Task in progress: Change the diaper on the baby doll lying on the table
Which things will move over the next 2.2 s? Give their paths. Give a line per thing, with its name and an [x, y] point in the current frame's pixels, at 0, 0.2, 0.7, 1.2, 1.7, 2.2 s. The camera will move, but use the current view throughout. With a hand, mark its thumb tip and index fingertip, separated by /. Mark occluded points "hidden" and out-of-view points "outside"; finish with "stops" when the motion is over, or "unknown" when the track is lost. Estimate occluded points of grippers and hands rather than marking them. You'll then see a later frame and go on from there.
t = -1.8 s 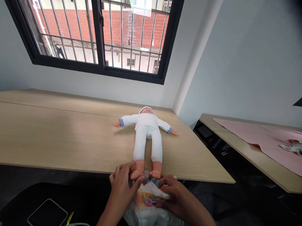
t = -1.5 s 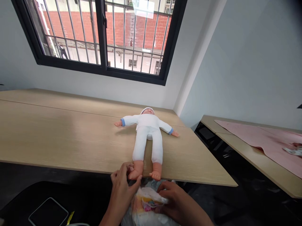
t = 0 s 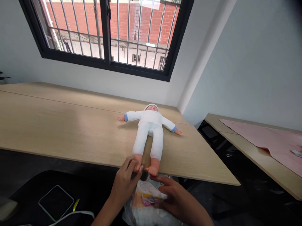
white diaper with orange print: [146, 205] [146, 207] [145, 207] [142, 202] [144, 186] [218, 155]
left hand: [141, 167]/[141, 167] [141, 169]/[141, 167] [144, 170]/[143, 155] unknown
right hand: [154, 207]/[157, 206] [153, 206]/[158, 208] [153, 208]/[156, 208] [150, 204]/[156, 205] [155, 194]/[155, 195] [251, 129]/[253, 129]

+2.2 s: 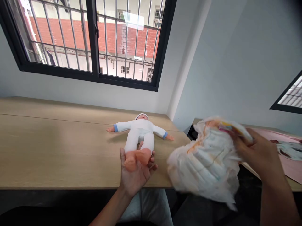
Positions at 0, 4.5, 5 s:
baby doll in white outfit: [141, 132] hidden [142, 141]

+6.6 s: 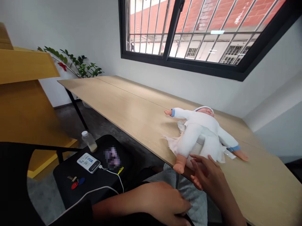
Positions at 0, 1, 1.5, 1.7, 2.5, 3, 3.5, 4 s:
white diaper with orange print: [196, 148] [196, 148] [198, 151] [197, 148] [205, 151] [203, 125] [196, 130] [200, 129]
left hand: outside/[179, 220] [192, 158]/[195, 153] [182, 150]/[192, 145] [177, 147]/[188, 140] [185, 141]/[193, 143] unknown
right hand: [193, 164]/[190, 159] [214, 177]/[211, 162] [220, 175]/[208, 169] [225, 178]/[212, 170] [224, 165]/[220, 170] [233, 112]/[225, 116] [216, 119]/[215, 124] [232, 126]/[229, 126]

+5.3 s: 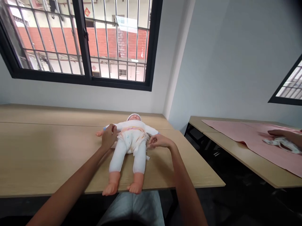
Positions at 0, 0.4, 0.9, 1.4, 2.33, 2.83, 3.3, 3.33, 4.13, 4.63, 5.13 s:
left hand: [115, 127]/[116, 129] [150, 135]/[152, 134] [147, 139]/[144, 143] [150, 141]/[146, 141] unknown
right hand: [148, 146]/[150, 145] [146, 157]/[146, 152] [154, 136]/[155, 135] [150, 132]/[151, 129] [140, 131]/[139, 127] [155, 118]/[150, 121] [158, 119]/[156, 121] [158, 119]/[155, 121] [155, 123]/[153, 125] stops

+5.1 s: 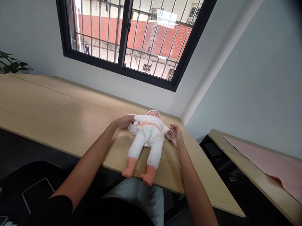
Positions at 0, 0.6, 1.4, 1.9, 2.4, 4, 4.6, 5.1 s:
left hand: [137, 121]/[138, 121] [144, 122]/[140, 122] [149, 124]/[149, 125] [147, 122]/[148, 125] [136, 117]/[136, 118] [129, 126]/[126, 123] [131, 125]/[128, 119] [127, 125]/[127, 121]
right hand: [174, 124]/[171, 125] [162, 125]/[160, 123] [162, 125]/[159, 126] [165, 124]/[163, 126] [174, 133]/[174, 130] [173, 137]/[175, 134] [173, 136]/[176, 127] [171, 133]/[174, 126]

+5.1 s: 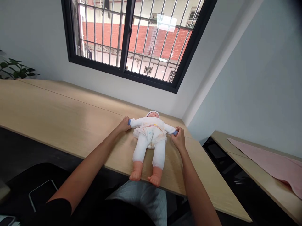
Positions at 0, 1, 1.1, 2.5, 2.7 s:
right hand: [173, 135]/[176, 128] [168, 135]/[173, 133] stops

